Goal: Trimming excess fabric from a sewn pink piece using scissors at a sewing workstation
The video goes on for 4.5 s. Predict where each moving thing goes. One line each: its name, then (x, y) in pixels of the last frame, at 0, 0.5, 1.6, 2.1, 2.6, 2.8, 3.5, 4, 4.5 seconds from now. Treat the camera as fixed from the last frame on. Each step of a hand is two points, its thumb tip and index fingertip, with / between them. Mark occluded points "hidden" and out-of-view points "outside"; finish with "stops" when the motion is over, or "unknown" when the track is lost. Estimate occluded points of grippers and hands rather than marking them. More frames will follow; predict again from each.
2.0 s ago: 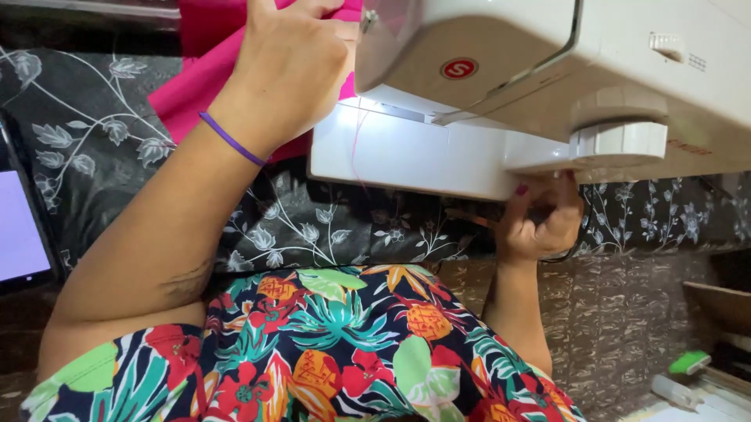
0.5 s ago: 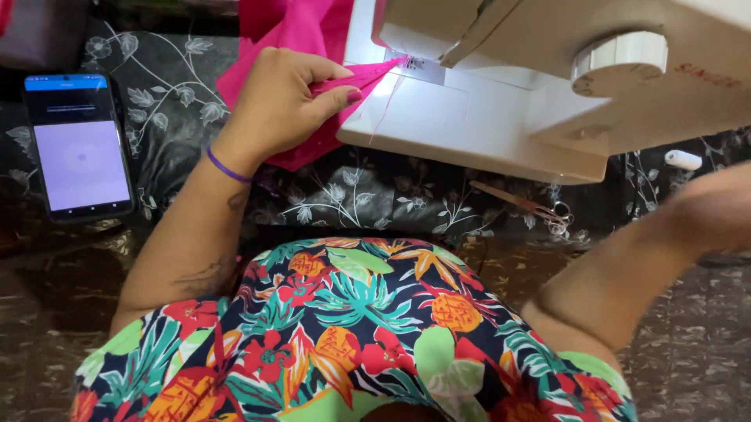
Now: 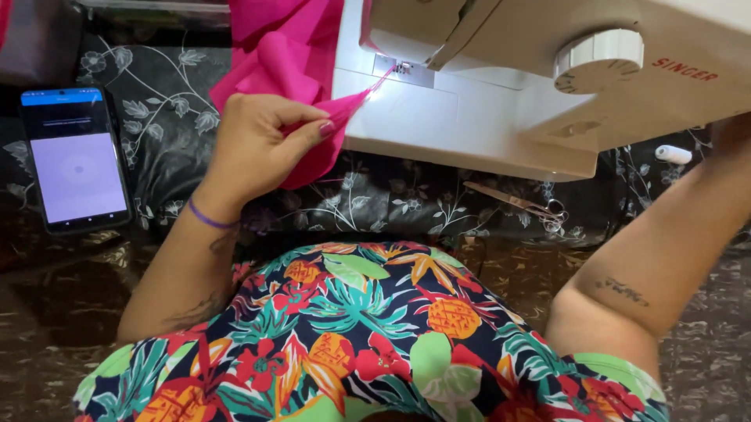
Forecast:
bright pink fabric piece: (287, 70) (283, 107) (280, 103) (279, 110) (276, 114) (276, 116) (273, 119) (301, 154) (312, 147)
metal scissors: (521, 204) (521, 204) (494, 230) (395, 213) (382, 198) (381, 198) (406, 196) (427, 153) (415, 213)
left hand: (329, 126)/(333, 120) (271, 163)/(272, 167) (336, 170)/(356, 149) (348, 174)/(366, 138) (358, 179)/(375, 141) (358, 180)/(376, 141) (354, 183)/(366, 129) (361, 226)/(339, 218) (375, 208)/(345, 194)

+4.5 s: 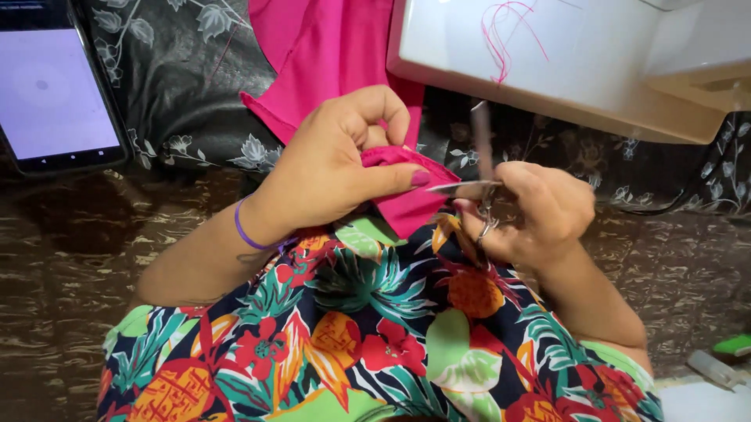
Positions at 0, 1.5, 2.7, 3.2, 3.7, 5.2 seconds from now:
bright pink fabric piece: (346, 76) (352, 70) (359, 69) (350, 63) (345, 56) (342, 56)
metal scissors: (481, 185) (514, 172) (565, 181) (551, 167) (552, 176) (550, 174)
left hand: (428, 173)/(391, 152) (383, 173)/(474, 63) (401, 172)/(519, 78) (413, 172)/(504, 60) (423, 166)/(494, 29) (424, 165)/(509, 34)
right hand: (460, 200)/(493, 177) (537, 179)/(540, 158) (542, 190)/(551, 171) (538, 176)/(554, 162) (531, 190)/(549, 156) (549, 169)/(565, 162)

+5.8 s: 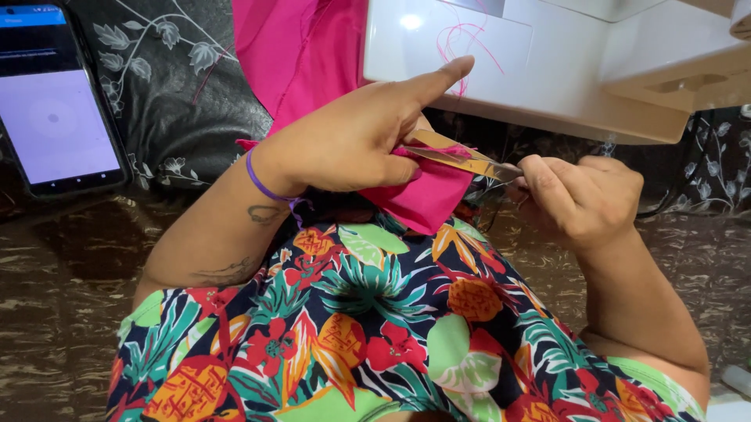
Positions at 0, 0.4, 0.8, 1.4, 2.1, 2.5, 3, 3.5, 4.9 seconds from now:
metal scissors: (483, 166) (489, 164) (514, 124) (508, 125) (455, 166) (462, 163) (468, 158) (473, 158) (471, 148)
left hand: (402, 171)/(472, 62) (406, 165)/(468, 57) (422, 171)/(467, 62) (402, 166)/(354, 164) (407, 172)/(372, 143) (404, 171)/(377, 137) (413, 169)/(389, 136) (418, 171)/(403, 128) (403, 153)/(419, 73)
right hand: (524, 179)/(530, 168) (522, 170)/(531, 167) (462, 189)/(473, 156) (455, 186)/(468, 180) (485, 180)/(500, 158) (483, 178)/(503, 159) (513, 163)/(513, 163) (512, 160)/(519, 162) (511, 155)/(519, 152)

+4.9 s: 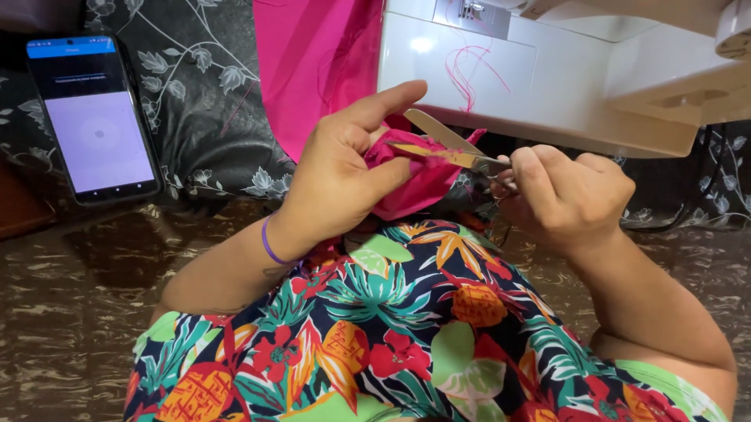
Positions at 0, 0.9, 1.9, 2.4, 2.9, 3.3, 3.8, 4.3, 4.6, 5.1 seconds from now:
bright pink fabric piece: (331, 94) (333, 94) (340, 101) (330, 98) (339, 102) (337, 103) (339, 106) (337, 106) (334, 104) (332, 110)
metal scissors: (474, 158) (488, 152) (476, 120) (453, 168) (460, 161) (466, 164) (472, 161) (474, 156) (483, 151) (471, 160)
left hand: (407, 162)/(422, 89) (422, 152)/(423, 87) (375, 164)/(329, 164) (376, 135)/(404, 121) (374, 140)/(406, 125) (377, 132)/(384, 160) (376, 127)/(403, 139) (382, 127)/(410, 139) (376, 119)/(422, 130) (383, 128)/(433, 148)
right hand: (512, 165)/(520, 162) (515, 154)/(528, 161) (444, 183)/(458, 177) (466, 185)/(493, 162) (481, 172)/(500, 160) (502, 167)/(509, 165) (508, 153)/(519, 165) (513, 146)/(523, 160) (501, 162)/(522, 155) (498, 168)/(512, 164)

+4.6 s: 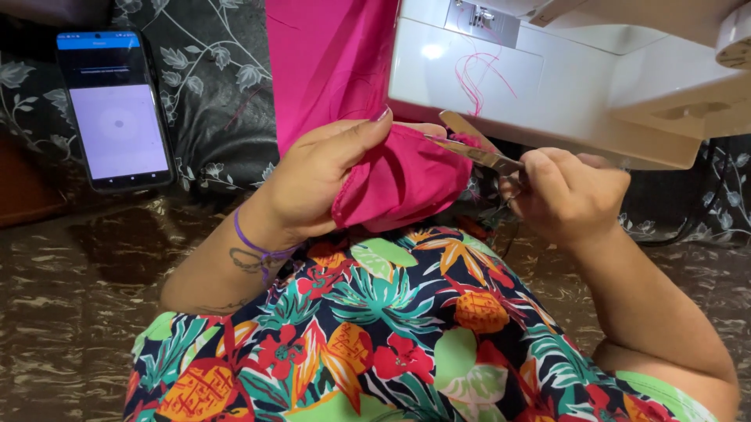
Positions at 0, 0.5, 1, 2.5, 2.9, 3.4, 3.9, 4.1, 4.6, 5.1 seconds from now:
bright pink fabric piece: (350, 103) (347, 109) (347, 114) (366, 118) (363, 123) (358, 125) (357, 113) (356, 111) (351, 106) (351, 114)
metal scissors: (490, 157) (479, 165) (479, 171) (484, 135) (503, 128) (464, 195) (468, 187) (472, 184) (473, 178) (483, 174)
left hand: (390, 119)/(433, 132) (395, 128)/(443, 150) (398, 208)/(462, 161) (354, 136)/(352, 138) (406, 174)/(392, 149) (396, 151)/(398, 148) (388, 158)/(399, 155) (385, 157)/(393, 158) (387, 154)/(391, 160) (397, 140)/(421, 135)
right hand: (508, 168)/(529, 162) (505, 173)/(518, 170) (509, 160)/(523, 175) (464, 194)/(479, 191) (465, 192)/(483, 191) (461, 220)/(497, 195) (480, 204)/(507, 195) (487, 203)/(512, 188) (511, 182)/(519, 194) (497, 199)/(525, 184)

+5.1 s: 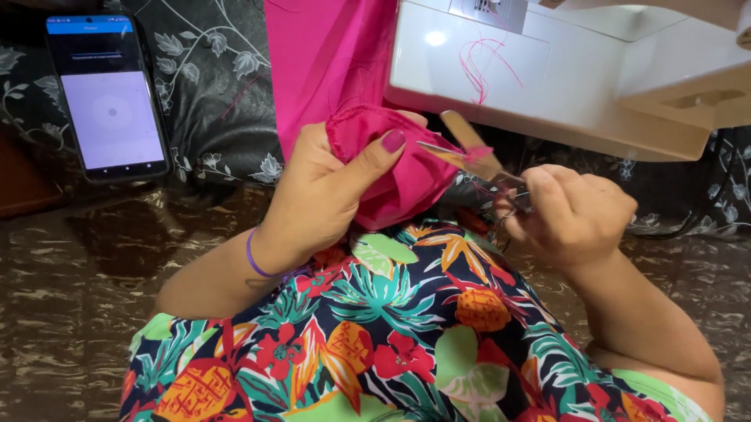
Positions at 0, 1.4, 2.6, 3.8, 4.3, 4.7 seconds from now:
bright pink fabric piece: (354, 108) (354, 103) (355, 101) (344, 88) (347, 96) (347, 99)
metal scissors: (488, 170) (497, 151) (483, 165) (486, 167) (475, 182) (479, 171)
left hand: (402, 135)/(427, 131) (396, 123)/(414, 133) (386, 124)/(368, 181) (408, 131)/(417, 122) (389, 138)/(358, 178) (393, 141)/(374, 180)
right hand: (502, 196)/(531, 180) (519, 168)/(537, 163) (507, 163)/(533, 166) (495, 186)/(524, 179) (493, 193)/(519, 185) (506, 170)/(526, 179)

